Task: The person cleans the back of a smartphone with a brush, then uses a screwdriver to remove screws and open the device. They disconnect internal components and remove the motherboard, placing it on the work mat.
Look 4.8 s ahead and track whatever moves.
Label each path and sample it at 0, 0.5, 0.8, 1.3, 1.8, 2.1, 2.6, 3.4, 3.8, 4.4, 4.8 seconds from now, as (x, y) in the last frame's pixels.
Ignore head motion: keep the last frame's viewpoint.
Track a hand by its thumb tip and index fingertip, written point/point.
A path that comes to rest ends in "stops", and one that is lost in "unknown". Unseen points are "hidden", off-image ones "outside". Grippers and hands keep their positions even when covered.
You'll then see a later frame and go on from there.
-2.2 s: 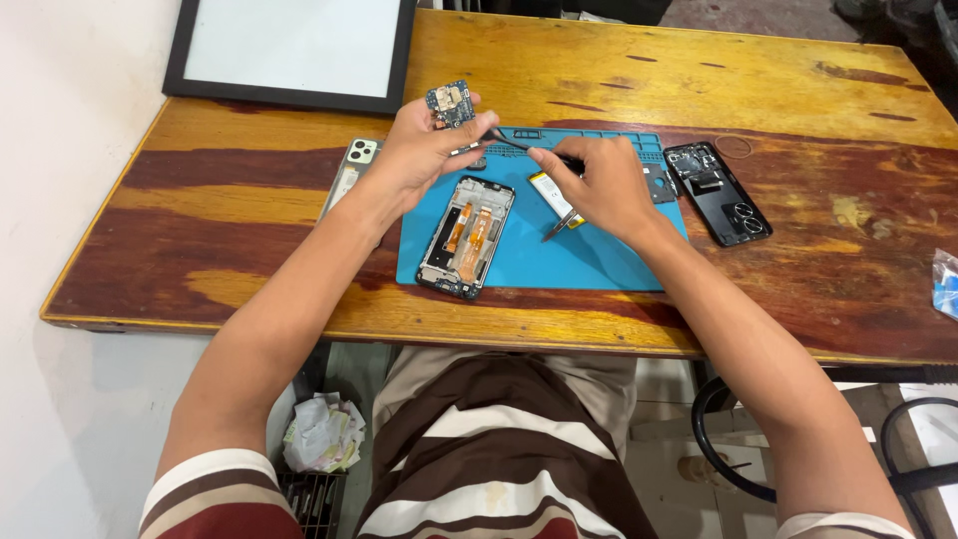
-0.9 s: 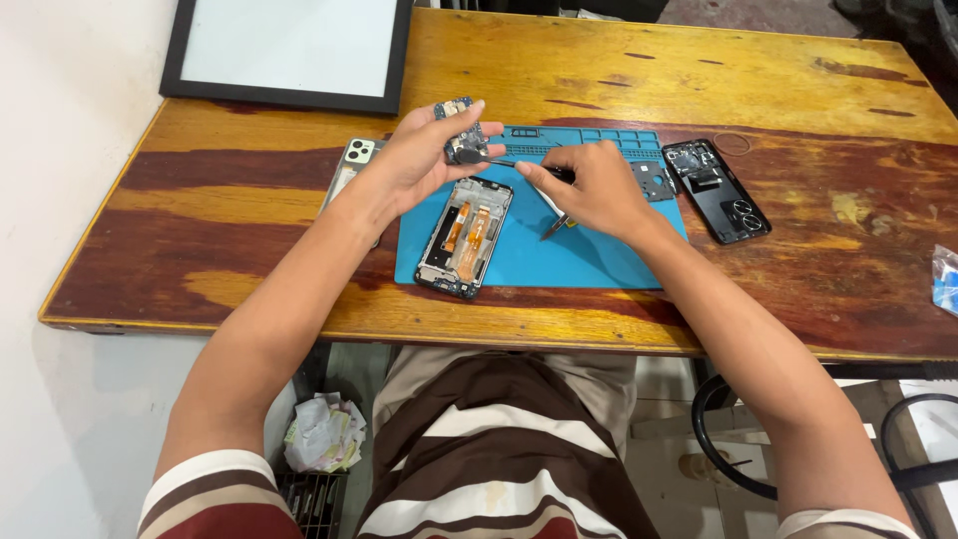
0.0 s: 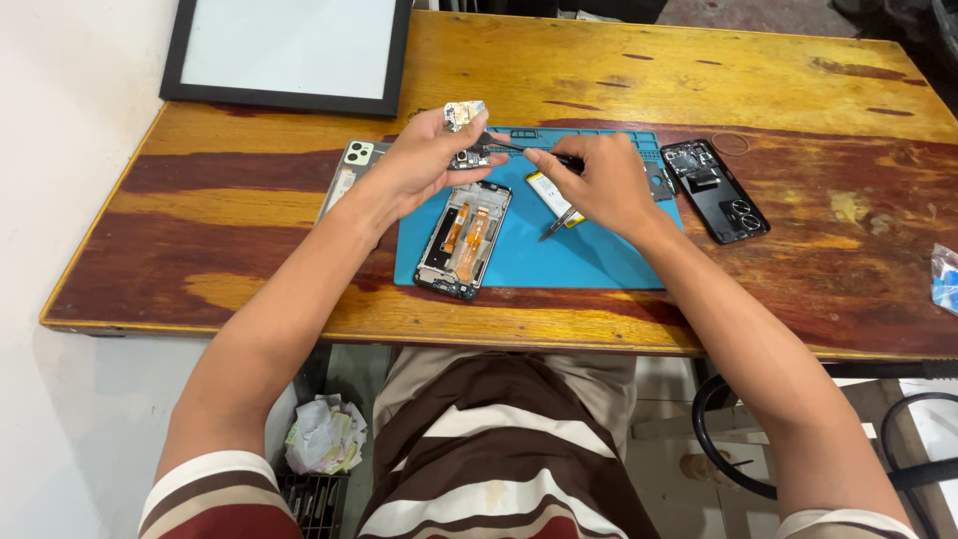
phone motherboard: (469, 135) (475, 134) (467, 127) (462, 126) (479, 131) (467, 124) (474, 156) (486, 151) (487, 148) (491, 141) (487, 130)
black cleaning brush: (530, 151) (527, 165) (528, 167) (527, 166) (528, 170) (530, 160) (564, 160) (547, 158) stops
slim metal pry tool: (558, 223) (558, 223) (558, 223) (558, 223) (558, 223) (558, 223) (558, 223) (562, 210) (552, 146) (555, 139) (548, 148)
left hand: (483, 117)/(491, 124) (481, 131)/(492, 112) (481, 137)/(483, 108) (479, 114)/(484, 113) (492, 155)/(492, 101) (493, 139)/(483, 101) (481, 141)/(484, 122) (484, 143)/(469, 137) (485, 144)/(486, 132) (490, 152)/(487, 116) (483, 137)/(479, 117)
right hand: (532, 156)/(551, 164) (524, 168)/(542, 178) (523, 170)/(543, 181) (523, 168)/(542, 182) (521, 174)/(541, 185) (526, 168)/(548, 172) (576, 165)/(597, 165) (567, 218)/(566, 210) (558, 162)/(567, 151) (560, 150)/(560, 137) (554, 155)/(554, 142)

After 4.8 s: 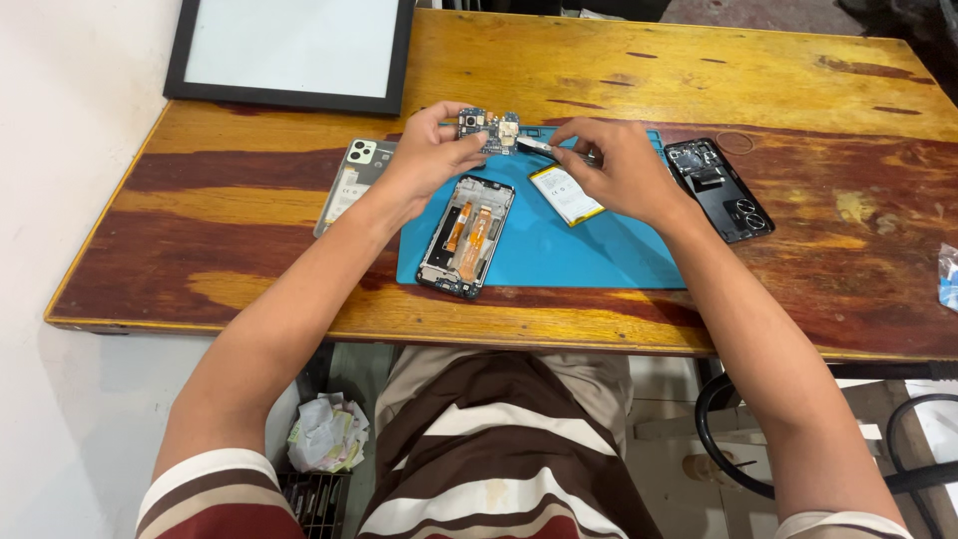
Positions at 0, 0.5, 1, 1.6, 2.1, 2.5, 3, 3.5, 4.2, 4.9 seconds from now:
phone motherboard: (489, 130) (440, 119) (461, 135) (472, 146) (466, 143) (467, 130) (444, 103) (453, 103) (467, 123) (476, 124)
black cleaning brush: (546, 154) (546, 154) (567, 158) (571, 102) (519, 143) (530, 128) (522, 137) (520, 142) (520, 143) (521, 130)
slim metal pry tool: (549, 148) (551, 146) (597, 148) (603, 119) (556, 153) (563, 141) (560, 151) (560, 155) (555, 158) (552, 145)
left hand: (485, 137)/(481, 117) (429, 89)/(481, 111) (441, 73)/(500, 135) (426, 88)/(498, 130) (404, 69)/(500, 133) (479, 119)/(494, 118) (461, 106)/(460, 98) (490, 122)/(470, 94) (489, 112)/(482, 123) (481, 110)/(496, 111)
right hand: (556, 155)/(556, 142) (557, 153)/(556, 139) (587, 181)/(596, 164) (590, 128)/(598, 130) (541, 163)/(548, 159) (547, 149)/(556, 153) (544, 155)/(550, 161) (541, 160)/(553, 172) (538, 163)/(553, 174) (540, 147)/(555, 165)

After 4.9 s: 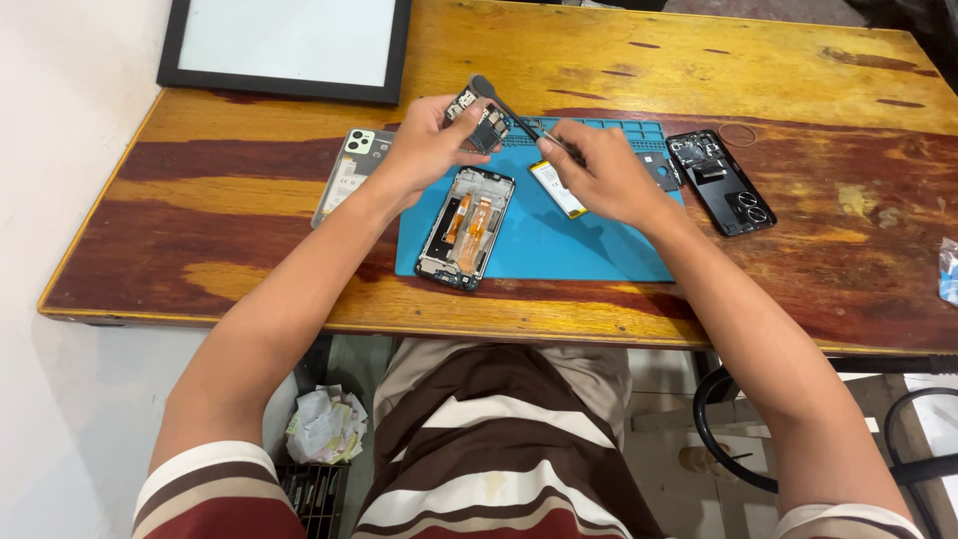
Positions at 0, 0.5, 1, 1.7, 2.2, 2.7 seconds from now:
phone motherboard: (476, 120) (472, 108) (449, 95) (453, 91) (474, 103) (482, 109)
black cleaning brush: (522, 126) (525, 125) (545, 112) (536, 130) (529, 132) (526, 136)
slim metal pry tool: (554, 141) (556, 139) (578, 130) (567, 143) (565, 149) (562, 152)
left hand: (481, 106)/(497, 107) (476, 96)/(494, 103) (440, 74)/(467, 77) (442, 75)/(469, 75) (479, 113)/(491, 83) (489, 122)/(500, 91)
right hand: (541, 144)/(555, 162) (541, 143)/(555, 154) (561, 134)/(573, 136) (552, 149)/(570, 158) (543, 150)/(556, 161) (542, 153)/(562, 175)

